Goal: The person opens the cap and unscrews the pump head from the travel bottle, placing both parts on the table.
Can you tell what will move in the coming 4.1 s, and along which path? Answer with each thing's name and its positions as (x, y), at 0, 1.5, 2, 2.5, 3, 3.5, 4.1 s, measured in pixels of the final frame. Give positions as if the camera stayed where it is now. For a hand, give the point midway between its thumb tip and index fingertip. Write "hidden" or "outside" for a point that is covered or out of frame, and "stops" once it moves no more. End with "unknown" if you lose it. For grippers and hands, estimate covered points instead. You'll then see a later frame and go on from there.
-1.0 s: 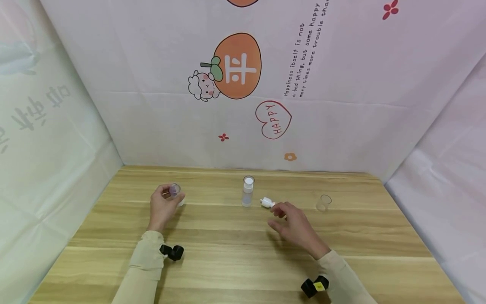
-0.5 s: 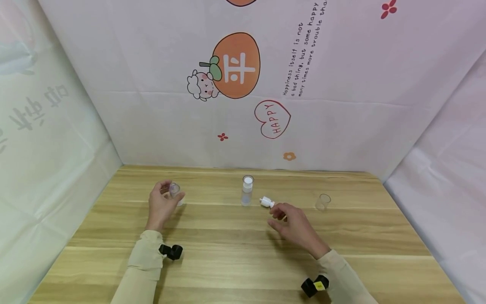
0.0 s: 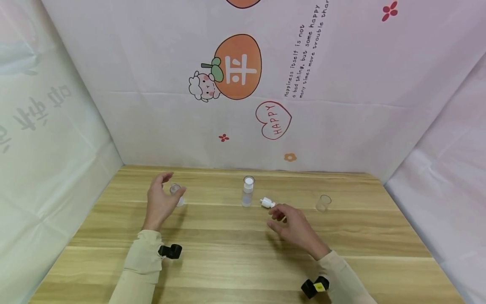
left hand: (183, 181) (245, 192) (251, 193) (253, 193) stops

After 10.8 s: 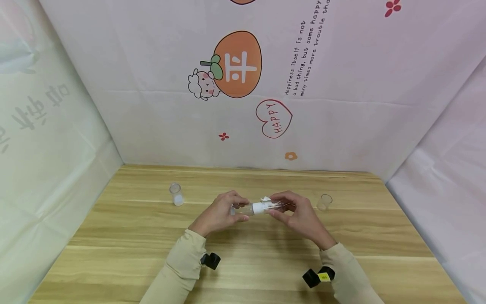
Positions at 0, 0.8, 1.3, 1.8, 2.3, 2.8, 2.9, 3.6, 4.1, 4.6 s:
clear plastic cap: (274, 205) (293, 201) (295, 203) (295, 203) (294, 204) (294, 202) stops
right hand: (274, 206) (288, 200) (293, 200) (294, 200) (294, 201) (294, 201) (293, 201) (292, 201) (293, 199) (288, 199)

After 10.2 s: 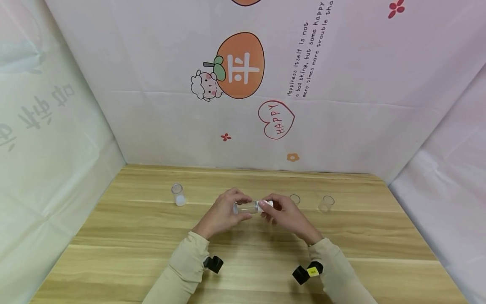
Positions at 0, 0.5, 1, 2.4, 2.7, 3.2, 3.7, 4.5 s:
clear travel bottle body: (245, 208) (243, 209) (237, 205) (217, 199) (217, 199) (217, 199) (215, 198) (207, 192)
white pump head: (265, 205) (265, 204) (269, 201) (243, 202) stops
left hand: (256, 209) (254, 210) (247, 207) (225, 199) (225, 200) (225, 200) (224, 198) (217, 191)
right hand: (264, 205) (265, 206) (269, 203) (246, 203) (244, 203) (242, 202) (244, 201) (261, 206)

